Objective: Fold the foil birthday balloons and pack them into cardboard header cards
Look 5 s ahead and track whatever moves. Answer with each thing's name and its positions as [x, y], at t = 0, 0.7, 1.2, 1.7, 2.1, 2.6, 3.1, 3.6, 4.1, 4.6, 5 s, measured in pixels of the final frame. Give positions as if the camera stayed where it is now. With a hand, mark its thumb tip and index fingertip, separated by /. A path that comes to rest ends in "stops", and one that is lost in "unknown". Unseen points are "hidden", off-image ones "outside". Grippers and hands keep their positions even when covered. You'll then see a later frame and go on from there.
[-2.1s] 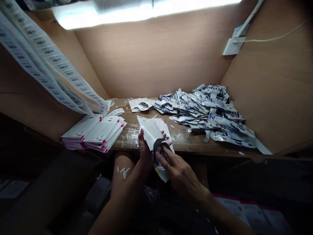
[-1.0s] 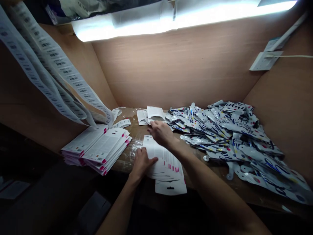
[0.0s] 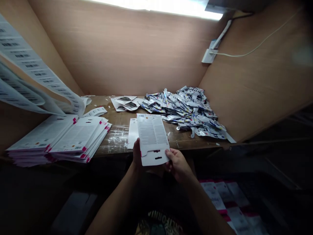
white cardboard header card: [153, 139] [158, 138] [154, 132] [141, 133] [142, 130] [140, 128] [136, 129] [136, 131] [134, 102] [123, 103] [125, 104]
foil birthday balloon: hidden hidden hidden [175, 142] [164, 151] [148, 157] [142, 148] [142, 149] hidden hidden hidden
left hand: [139, 137]/[163, 137] [148, 133]/[169, 133] [148, 129]/[158, 125] [131, 132]/[147, 127] [139, 128]/[157, 127] [133, 129]/[152, 127] [131, 130]/[150, 128] [129, 133]/[149, 130] [127, 120]/[127, 116] [125, 119]/[126, 121] [137, 129]/[129, 126]
right hand: [164, 150]/[163, 155] [172, 145]/[168, 148] [182, 131]/[182, 132] [181, 152]/[174, 144] [174, 157]/[164, 149] [158, 161]/[142, 150] [146, 157]/[134, 143] [149, 156]/[142, 143] [135, 109]/[135, 113] [120, 111]/[124, 109] [121, 113]/[127, 108]

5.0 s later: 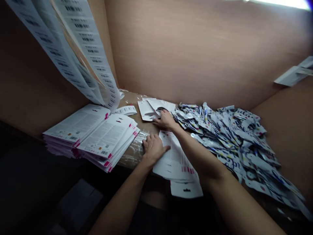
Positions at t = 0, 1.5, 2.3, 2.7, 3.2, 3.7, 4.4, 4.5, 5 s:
white cardboard header card: [170, 159] [183, 161] [180, 153] [179, 152] [165, 122] [163, 106] stops
white cardboard header card: hidden hidden hidden hidden [178, 167] [173, 149] [201, 171] [200, 172] [201, 170]
foil birthday balloon: hidden hidden [266, 219] [200, 186] hidden hidden hidden hidden hidden
left hand: [171, 146]/[161, 139] [181, 154]/[203, 153] [176, 146]/[196, 147] [176, 149]/[193, 147] [168, 146]/[168, 139] [163, 143]/[163, 147] [188, 161]/[207, 156] [186, 162]/[207, 156] [194, 162]/[206, 154]
right hand: [154, 118]/[160, 114] [217, 186]/[202, 178] [255, 220]/[250, 207] [208, 191]/[199, 178] [174, 141]/[169, 142] [184, 146]/[185, 140] [217, 187]/[207, 184] [219, 191]/[208, 184] [216, 183]/[206, 187]

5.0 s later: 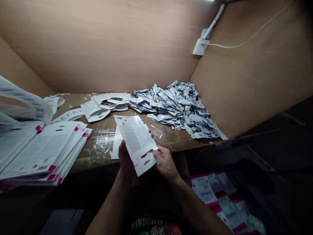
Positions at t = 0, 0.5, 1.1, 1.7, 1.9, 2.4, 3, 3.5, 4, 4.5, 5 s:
white cardboard header card: [136, 143] [141, 143] [144, 145] [133, 142] [126, 144] [124, 140] [109, 142] [117, 140] [125, 139] [120, 140] [99, 100]
foil birthday balloon: hidden hidden hidden [166, 136] [165, 139] [170, 134] [155, 145] [143, 154] [135, 162] [133, 151] hidden
left hand: [122, 140]/[142, 129] [129, 140]/[148, 131] [134, 139]/[147, 132] [116, 138]/[137, 128] [108, 140]/[132, 130] [108, 135]/[128, 126] [90, 139]/[112, 127] [102, 136]/[125, 127] [113, 139]/[134, 131] [106, 140]/[129, 133] [121, 142]/[116, 138]
right hand: [151, 148]/[149, 155] [155, 149]/[157, 145] [166, 147]/[165, 148] [168, 147]/[170, 138] [161, 149]/[161, 144] [178, 141]/[178, 139] [160, 156]/[156, 149] [156, 161]/[147, 155] [138, 163]/[128, 156] [119, 173]/[117, 158] [103, 112]/[103, 105]

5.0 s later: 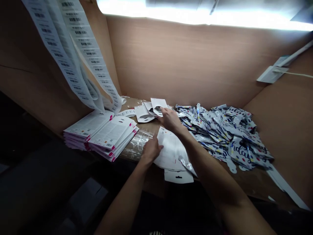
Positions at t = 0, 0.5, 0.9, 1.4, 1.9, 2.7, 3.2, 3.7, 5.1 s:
white cardboard header card: [159, 107] [168, 110] [168, 110] [168, 110] [168, 110] [168, 110] [168, 110] hidden hidden
white cardboard header card: [169, 150] [168, 147] [168, 152] [168, 152] [158, 146] [169, 144] [174, 146] [168, 127] [168, 107]
foil birthday balloon: [188, 166] [188, 166] [188, 166] [188, 166] [204, 171] [173, 170] [181, 174] hidden hidden
left hand: [162, 146]/[157, 140] [159, 141]/[169, 139] [157, 144]/[182, 144] [161, 147]/[183, 145] [149, 141]/[166, 138] [162, 141]/[179, 143] [167, 142]/[183, 145] [160, 135]/[167, 133] [163, 143]/[170, 142]
right hand: [159, 117]/[160, 111] [184, 164]/[184, 153] [188, 169]/[188, 155] [188, 164]/[188, 163] [208, 187]/[203, 168] [184, 186]/[178, 171] [188, 172]/[181, 165] [174, 144]/[170, 144] [186, 168]/[183, 157]

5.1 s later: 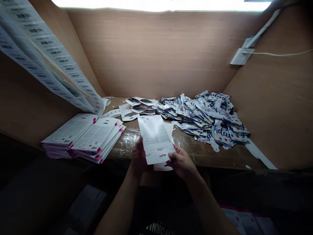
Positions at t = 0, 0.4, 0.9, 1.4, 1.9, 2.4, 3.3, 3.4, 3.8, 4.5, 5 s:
white cardboard header card: [156, 138] [154, 143] [147, 138] [148, 138] [158, 139] [156, 139] [158, 132] [158, 133] [155, 136] [144, 104] [145, 100]
white cardboard header card: hidden hidden hidden hidden hidden hidden hidden hidden hidden [158, 141] [161, 133]
foil birthday balloon: hidden hidden hidden [197, 138] [199, 139] [197, 155] [170, 159] [166, 161] [158, 151] hidden hidden
left hand: [143, 137]/[152, 135] [139, 140]/[163, 135] [135, 135]/[155, 130] [135, 134]/[159, 131] [146, 134]/[168, 133] [148, 134]/[166, 132] [152, 133]/[171, 133] [149, 133]/[169, 133] [146, 134]/[165, 132] [154, 140]/[149, 136] [151, 139]/[152, 140]
right hand: [167, 155]/[165, 147] [168, 154]/[166, 150] [178, 133]/[180, 129] [184, 149]/[188, 143] [185, 149]/[192, 136] [203, 168]/[201, 157] [173, 164]/[169, 163] [169, 166]/[163, 161] [158, 162]/[156, 149] [142, 110]/[142, 106] [169, 146]/[167, 141]

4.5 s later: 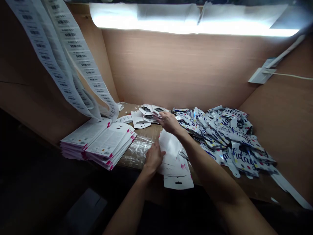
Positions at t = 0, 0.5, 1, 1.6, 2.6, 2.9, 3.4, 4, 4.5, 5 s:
white cardboard header card: [171, 153] [175, 145] [170, 162] [168, 159] [168, 149] [166, 147] [168, 150] [155, 140] [167, 129] [154, 100]
foil birthday balloon: [211, 160] [211, 160] [211, 160] [211, 160] [193, 181] [183, 175] [179, 169] [164, 152] hidden hidden
left hand: [166, 152]/[162, 146] [166, 151]/[166, 153] [161, 152]/[182, 149] [159, 150]/[181, 150] [163, 144]/[176, 142] [159, 144]/[176, 145] [160, 145]/[177, 146] [143, 134]/[159, 133] [138, 135]/[151, 133] [166, 155]/[158, 144]
right hand: [158, 119]/[158, 115] [185, 161]/[182, 155] [188, 180]/[185, 175] [189, 171]/[182, 177] [207, 191]/[197, 176] [192, 188]/[182, 176] [180, 177]/[176, 169] [170, 162]/[159, 154] [172, 135]/[172, 138] [155, 102]/[155, 100]

